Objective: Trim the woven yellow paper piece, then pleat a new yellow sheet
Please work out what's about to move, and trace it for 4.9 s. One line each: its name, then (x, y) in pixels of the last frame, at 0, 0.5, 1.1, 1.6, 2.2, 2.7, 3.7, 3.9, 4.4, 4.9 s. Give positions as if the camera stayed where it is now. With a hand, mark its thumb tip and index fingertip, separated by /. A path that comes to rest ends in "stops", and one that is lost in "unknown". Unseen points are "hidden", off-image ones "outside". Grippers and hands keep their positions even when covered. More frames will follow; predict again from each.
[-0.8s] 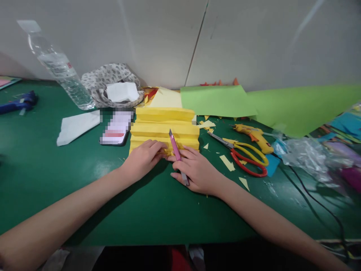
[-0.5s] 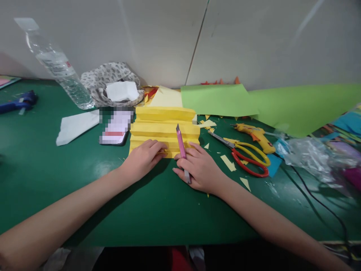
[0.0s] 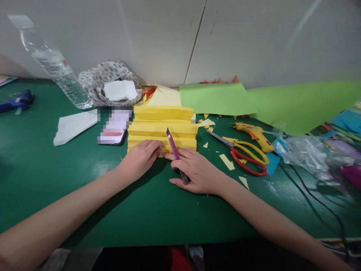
pink craft knife: (177, 156) (185, 154) (214, 142) (213, 144) (198, 157) (192, 157) (192, 157) (194, 156) (197, 156) (201, 149)
left hand: (159, 151)/(163, 148) (161, 152)/(164, 148) (164, 156)/(165, 152) (162, 164)/(169, 163) (157, 165)/(165, 164) (156, 168)/(166, 164) stops
right hand: (172, 181)/(174, 171) (177, 173)/(178, 166) (218, 142)/(207, 141) (205, 147)/(204, 135) (191, 159)/(190, 155) (187, 162)/(183, 156) (188, 160)/(185, 157) (190, 160)/(187, 157) (193, 159)/(190, 156) (196, 152)/(193, 150)

